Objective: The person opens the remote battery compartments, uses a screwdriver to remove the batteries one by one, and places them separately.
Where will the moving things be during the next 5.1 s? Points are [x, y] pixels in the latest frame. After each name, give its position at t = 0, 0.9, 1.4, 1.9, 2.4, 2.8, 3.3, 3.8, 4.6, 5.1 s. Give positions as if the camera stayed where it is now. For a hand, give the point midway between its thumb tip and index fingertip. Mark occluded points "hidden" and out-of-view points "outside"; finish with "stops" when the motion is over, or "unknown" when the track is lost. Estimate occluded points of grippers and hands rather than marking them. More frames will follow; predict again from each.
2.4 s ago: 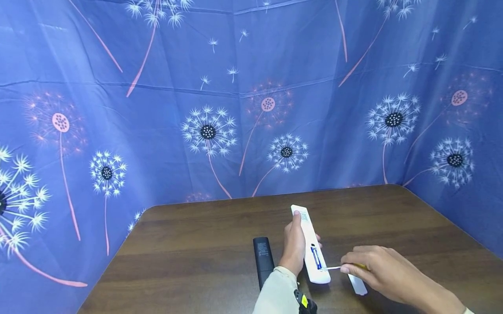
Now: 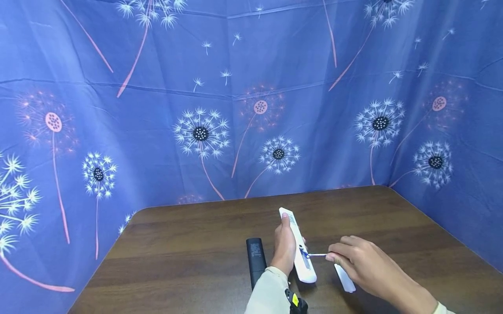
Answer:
yellow-handled screwdriver: [342, 255] [345, 260] [352, 262] [352, 261] [354, 262] [352, 262] [348, 266] stops
blue and silver battery: [306, 258] [307, 255] [311, 256] [311, 255] [312, 258] [313, 258] [312, 260] [316, 266] [333, 270] [333, 270]
left hand: [294, 220] [293, 218] [293, 218] [293, 217] [296, 220] [299, 220] [303, 221] [306, 222] stops
right hand: [334, 261] [336, 265] [344, 267] [345, 267] [346, 268] [344, 269] [340, 273] stops

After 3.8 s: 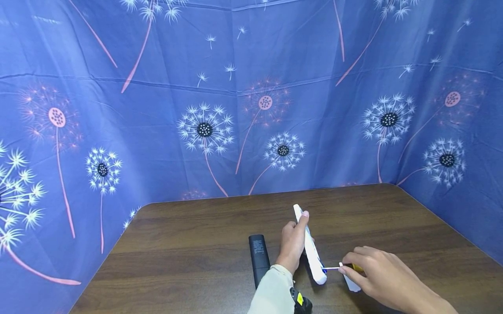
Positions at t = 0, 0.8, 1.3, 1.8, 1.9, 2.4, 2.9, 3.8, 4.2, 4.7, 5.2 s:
white remote control: [310, 245] [311, 246] [311, 245] [306, 243] [306, 243] [304, 241] [302, 240] [302, 236] stops
yellow-handled screwdriver: [356, 268] [358, 270] [357, 269] [356, 265] [355, 265] [354, 261] [346, 255] [339, 248] [338, 245] [333, 239] [332, 237]
blue and silver battery: [321, 266] [338, 271] stops
blue and silver battery: hidden hidden hidden [309, 256] [309, 255] [307, 253] [305, 253] [305, 249] [304, 246] stops
left hand: [312, 221] [314, 225] [314, 221] [306, 217] [304, 217] [299, 217] [299, 217] [301, 215] stops
right hand: [347, 273] [350, 275] [349, 274] [348, 270] [347, 270] [345, 265] [338, 258] [335, 251] [333, 249] [330, 244] [328, 239]

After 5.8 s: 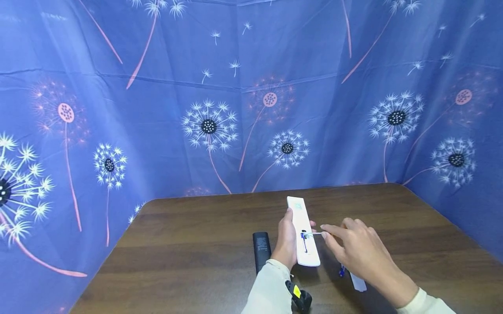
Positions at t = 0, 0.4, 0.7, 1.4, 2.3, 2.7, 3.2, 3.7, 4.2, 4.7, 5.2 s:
yellow-handled screwdriver: [332, 234] [328, 232] [328, 233] [329, 233] [330, 233] [328, 232] [329, 233] [334, 234] [339, 235] [341, 239] [344, 241]
right hand: [329, 235] [328, 234] [329, 233] [331, 234] [332, 233] [330, 233] [331, 233] [333, 236] [339, 237] [340, 242] [341, 245]

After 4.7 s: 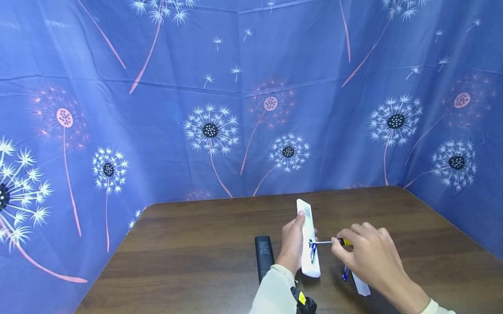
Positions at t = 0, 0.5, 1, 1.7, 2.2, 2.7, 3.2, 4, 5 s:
yellow-handled screwdriver: [346, 242] [349, 244] [353, 246] [355, 248] [357, 250] [361, 252] [360, 253] [358, 255] [355, 253]
blue and silver battery: [313, 252] [314, 253] [317, 253] [317, 255] [318, 256] [324, 260] [336, 281] stops
right hand: [345, 245] [346, 248] [351, 249] [352, 251] [353, 253] [356, 255] [355, 256] [352, 257] [348, 255]

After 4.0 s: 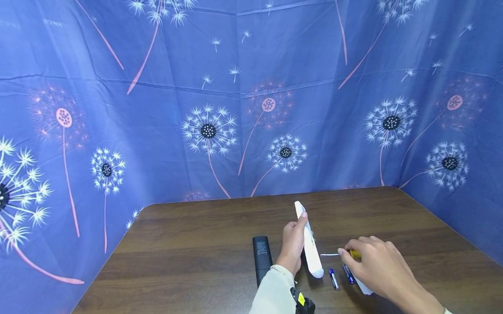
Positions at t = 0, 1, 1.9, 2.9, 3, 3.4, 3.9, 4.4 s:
yellow-handled screwdriver: [354, 254] [351, 252] [352, 253] [358, 254] [358, 254] [362, 253] [371, 251] [376, 253]
right hand: [348, 256] [344, 254] [346, 255] [353, 256] [354, 256] [358, 254] [367, 251] [375, 254]

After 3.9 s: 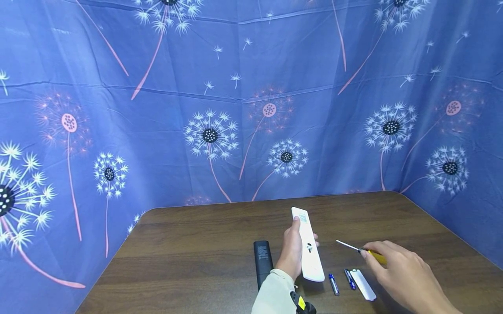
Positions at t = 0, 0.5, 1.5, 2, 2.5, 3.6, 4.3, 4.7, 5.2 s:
white remote control: [308, 244] [308, 244] [308, 244] [308, 244] [309, 245] [308, 245] [310, 246] [311, 249] [316, 251]
yellow-handled screwdriver: [373, 255] [378, 257] [389, 265] [393, 275] [393, 280] [391, 280] hidden hidden [399, 289]
left hand: [307, 221] [307, 221] [307, 221] [307, 221] [308, 222] [307, 222] [307, 223] [310, 226] [315, 232]
right hand: [369, 255] [377, 258] [389, 267] [394, 278] [396, 283] [383, 273] [365, 271] [338, 257] [323, 246]

